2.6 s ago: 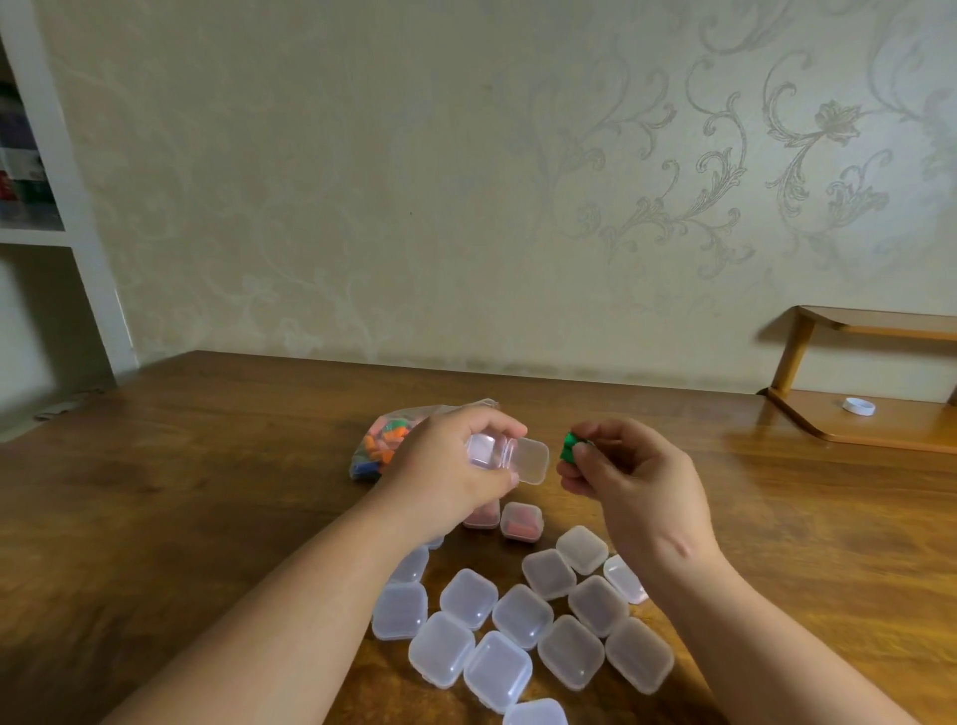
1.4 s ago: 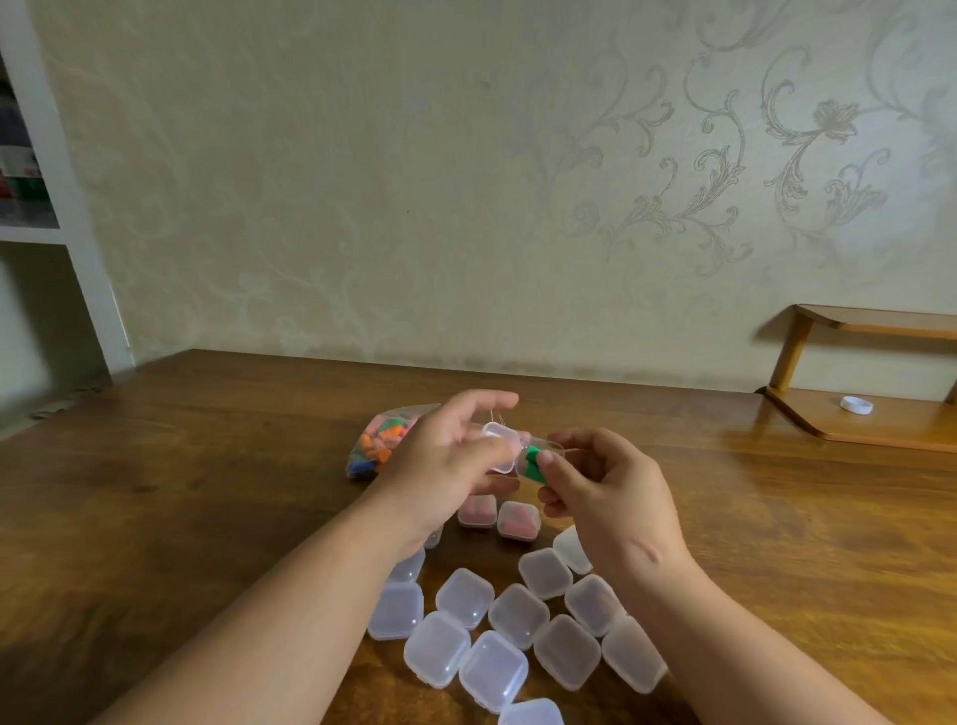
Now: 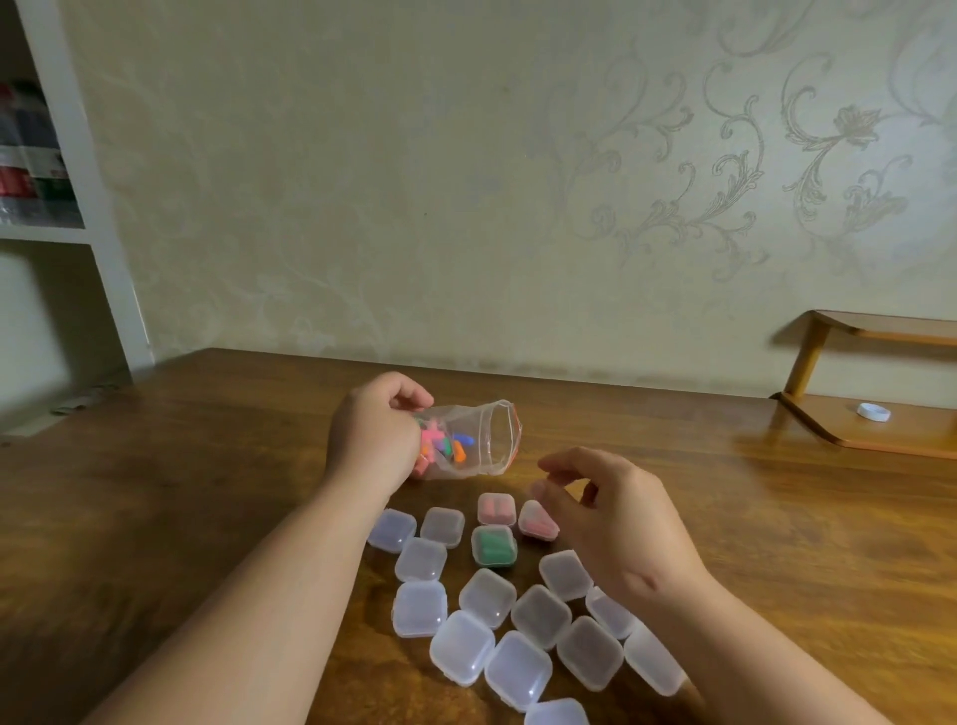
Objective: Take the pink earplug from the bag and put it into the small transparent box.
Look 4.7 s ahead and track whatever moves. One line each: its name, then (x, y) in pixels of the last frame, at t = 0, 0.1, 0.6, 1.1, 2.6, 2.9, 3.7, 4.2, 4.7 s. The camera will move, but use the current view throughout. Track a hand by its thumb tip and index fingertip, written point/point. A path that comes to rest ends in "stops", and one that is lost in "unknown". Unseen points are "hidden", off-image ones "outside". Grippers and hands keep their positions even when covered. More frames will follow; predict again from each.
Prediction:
clear plastic bag of earplugs: (452, 441) (451, 440) (447, 438) (434, 442) (430, 433) (430, 435) (420, 435) (434, 426) (451, 437)
pink earplug: hidden hidden hidden hidden hidden hidden hidden (509, 430) (535, 458)
left hand: (396, 410)/(426, 396) (395, 410)/(422, 399) (412, 443)/(425, 415) (403, 446)/(422, 419) (404, 454)/(423, 422) (408, 455)/(422, 417) (389, 445)/(416, 417) (411, 444)/(424, 425) (494, 418)/(519, 406)
right hand: (532, 474)/(529, 444) (544, 460)/(533, 438) (488, 444)/(464, 437) (452, 439)/(445, 443) (443, 440)/(442, 443) (436, 460)/(450, 463) (418, 459)/(425, 449) (482, 427)/(491, 424) (536, 463)/(551, 456)

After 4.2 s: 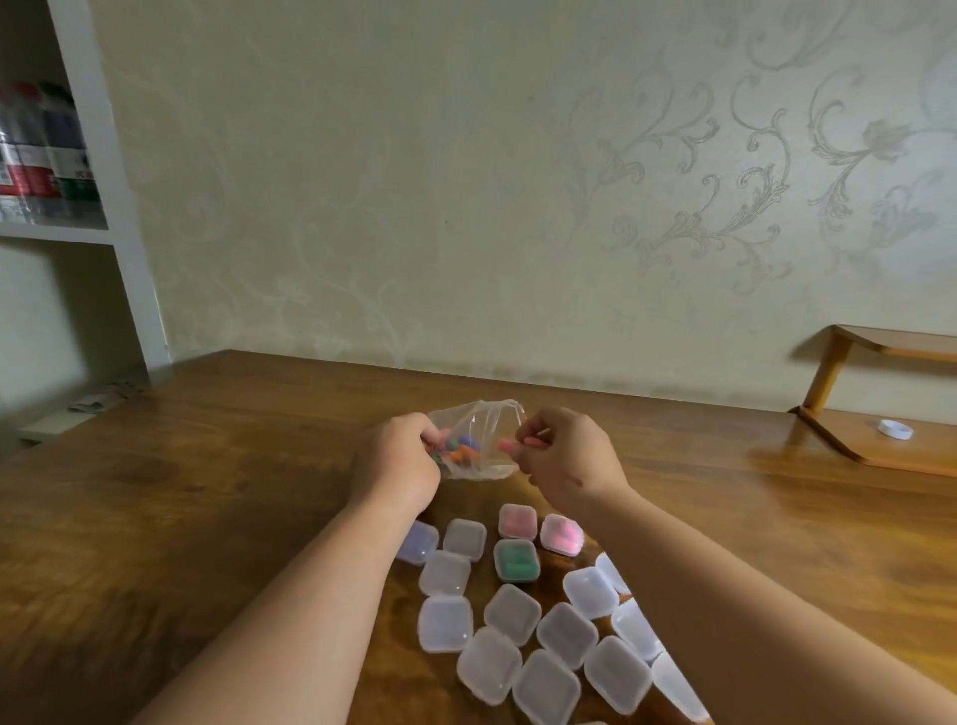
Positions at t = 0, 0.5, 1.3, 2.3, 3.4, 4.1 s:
pink earplug: (531, 442) (560, 473) (563, 459) (586, 475) (573, 502) (580, 486)
pink earplug: hidden (591, 478) hidden (585, 491) (577, 517) (582, 496)
small transparent box: (465, 540) (465, 540) (465, 540) (465, 540) (547, 469) (545, 462)
left hand: (431, 454)/(444, 434) (519, 431)/(545, 420) (556, 454)/(564, 444) (482, 490)/(495, 494) (542, 487)/(567, 459) (549, 477)/(548, 449)
right hand: (503, 439)/(513, 436) (562, 478)/(576, 471) (586, 463)/(588, 463) (591, 479)/(593, 472) (572, 465)/(558, 495) (590, 475)/(574, 477)

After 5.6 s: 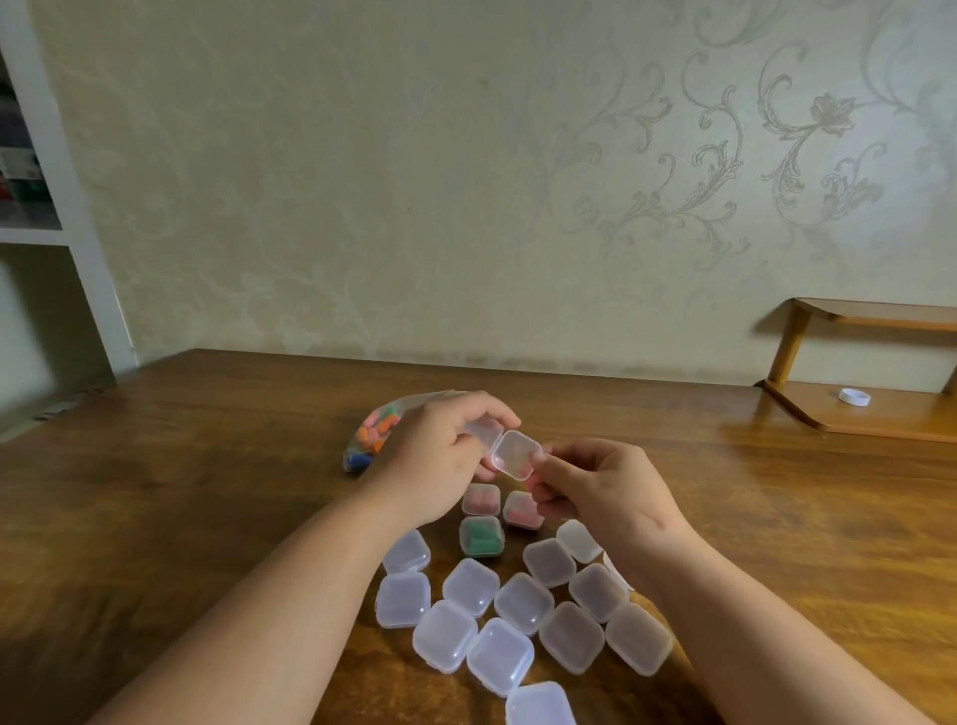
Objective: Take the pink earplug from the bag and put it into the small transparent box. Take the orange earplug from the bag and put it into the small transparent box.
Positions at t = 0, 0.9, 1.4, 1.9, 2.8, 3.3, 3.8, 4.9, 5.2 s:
clear plastic bag of earplugs: (399, 426) (399, 426) (399, 426) (399, 426) (399, 426) (425, 426) (429, 424) (418, 431) (417, 432)
pink earplug: (535, 462) (522, 435) (527, 442) (538, 431) (526, 450) (439, 494) (439, 520) stops
pink earplug: (532, 477) (521, 449) (524, 456) (535, 446) (524, 465) (439, 508) (447, 527) stops
small transparent box: (505, 448) (501, 441) (503, 445) (517, 437) (527, 455) (439, 499) (442, 521) stops
left hand: (479, 428)/(524, 416) (528, 462)/(520, 425) (525, 467)/(522, 431) (463, 406)/(496, 396) (459, 408)/(474, 391) (363, 409)/(401, 381) (391, 432)/(417, 400) (385, 433)/(407, 410) (385, 435)/(407, 411)
right hand: (533, 453)/(526, 454) (528, 443)/(528, 432) (526, 434)/(552, 432) (544, 432)/(551, 427) (526, 444)/(536, 431) (433, 483)/(452, 477) (481, 445)/(459, 423) (431, 449)/(446, 442) (425, 443)/(440, 437)

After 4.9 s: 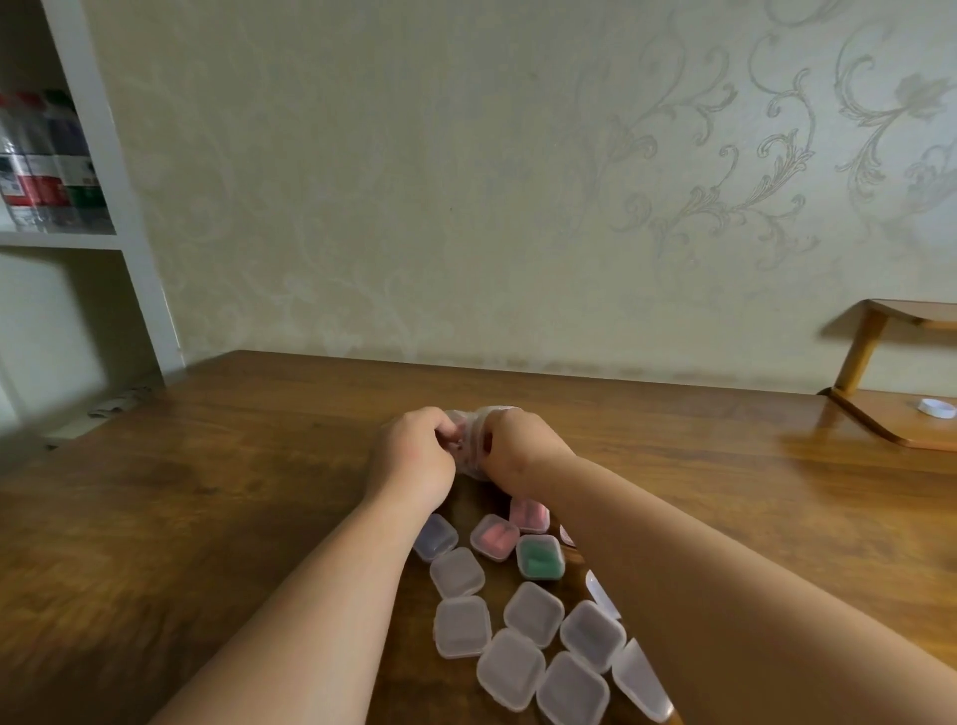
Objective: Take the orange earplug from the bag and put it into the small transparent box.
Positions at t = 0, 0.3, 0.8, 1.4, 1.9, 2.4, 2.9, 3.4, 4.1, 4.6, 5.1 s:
clear plastic bag of earplugs: (470, 442) (468, 443) (481, 444) (447, 444) stops
orange earplug: hidden hidden (508, 433) (585, 455) (577, 448) (588, 460) (553, 446) (562, 459) (591, 467) (594, 468) (600, 464)
orange earplug: hidden hidden (517, 439) (565, 450) (617, 461) (589, 485) (586, 483) (589, 481) (586, 484) (593, 487) (600, 481)
small transparent box: (434, 538) (434, 538) (434, 538) (434, 538) (434, 538) (434, 538) (434, 538) (434, 538) (434, 538) (434, 538) (501, 465)
left hand: (432, 442)/(453, 418) (432, 444)/(454, 419) (446, 450)/(459, 428) (574, 447)/(591, 422) (566, 445)/(571, 435) (573, 461)/(578, 451) (553, 453)/(567, 437) (568, 456)/(576, 429) (587, 469)/(588, 449) (481, 497)/(476, 492) (509, 447)/(530, 440)
right hand: (480, 460)/(493, 452) (474, 453)/(487, 446) (526, 440)/(513, 425) (591, 455)/(588, 453) (612, 467)/(604, 448) (596, 477)/(601, 461) (590, 480)/(595, 474) (593, 480)/(599, 476) (592, 479)/(598, 449) (602, 474)/(603, 464) (605, 461)/(605, 452)

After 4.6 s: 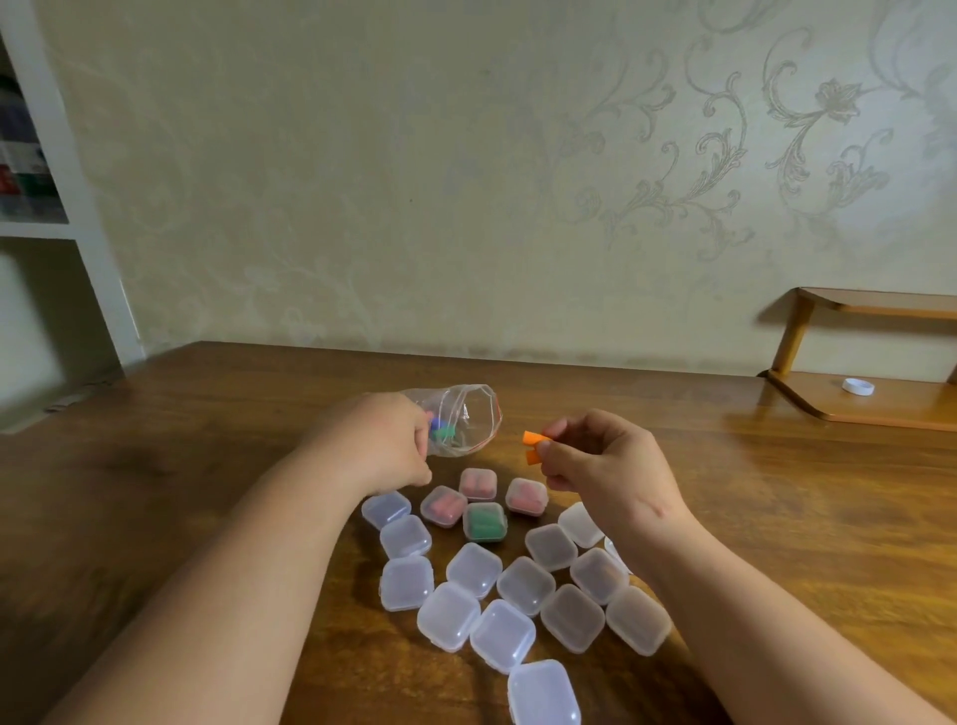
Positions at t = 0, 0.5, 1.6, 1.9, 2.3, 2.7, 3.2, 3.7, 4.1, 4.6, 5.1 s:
orange earplug: (534, 438) (539, 434) (528, 459) (533, 455) (530, 456) (538, 444) (531, 455) (536, 451) (534, 451) stops
small transparent box: (386, 508) (449, 438) (512, 429) (516, 427) (517, 429) (523, 420) (518, 427) (510, 422) (513, 426) stops
left hand: (431, 470)/(426, 465) (457, 421)/(477, 415) (513, 454)/(522, 409) (522, 437)/(527, 410) (516, 448)/(525, 386) (516, 436)/(524, 401) (518, 445)/(524, 412) (513, 434)/(533, 396) (506, 442)/(525, 388) (497, 425)/(526, 380) (521, 443)/(532, 391)
right hand: (541, 444)/(541, 434) (543, 431)/(543, 423) (524, 428)/(512, 450) (530, 427)/(520, 444) (526, 442)/(520, 429) (544, 431)/(533, 428) (525, 425)/(519, 428) (538, 426)/(523, 434) (535, 428)/(528, 433) (533, 424)/(523, 441) (532, 421)/(516, 447)

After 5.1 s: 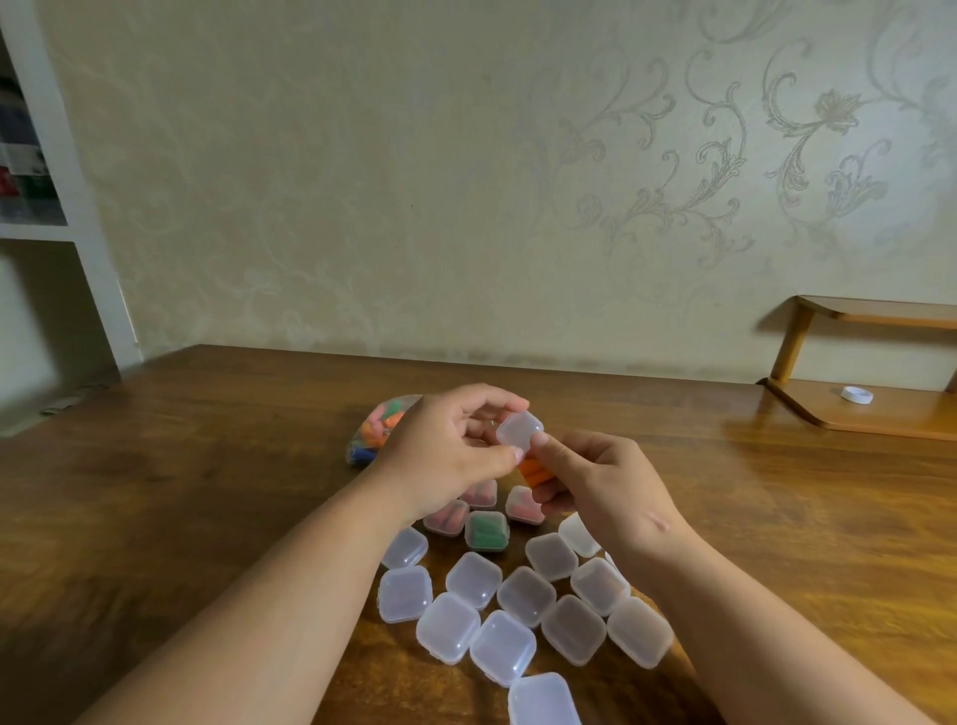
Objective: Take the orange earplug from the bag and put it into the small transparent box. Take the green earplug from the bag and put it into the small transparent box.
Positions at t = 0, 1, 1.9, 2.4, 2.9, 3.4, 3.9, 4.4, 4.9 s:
orange earplug: (531, 465) (535, 463) (553, 445) (533, 429) (532, 433) (542, 433) (536, 435) (548, 428) (541, 456)
orange earplug: (537, 477) (540, 475) (556, 459) (534, 448) (534, 446) (544, 447) (536, 449) (545, 439) (540, 466)
small transparent box: (519, 432) (517, 430) (505, 430) (510, 436) (511, 434) (527, 434) (541, 440) (549, 431) (543, 460)
left hand: (522, 451)/(533, 398) (524, 446)/(520, 414) (512, 447)/(525, 398) (531, 461)/(539, 412) (534, 458)/(536, 408) (504, 415)/(535, 399) (511, 422)/(526, 384) (471, 405)/(485, 393) (400, 400)/(431, 377)
right hand: (533, 429)/(516, 455) (535, 427)/(520, 450) (557, 427)/(548, 431) (536, 430)/(541, 424) (542, 418)/(557, 412) (555, 421)/(560, 420) (540, 427)/(550, 419) (541, 430)/(565, 421) (529, 450)/(553, 441)

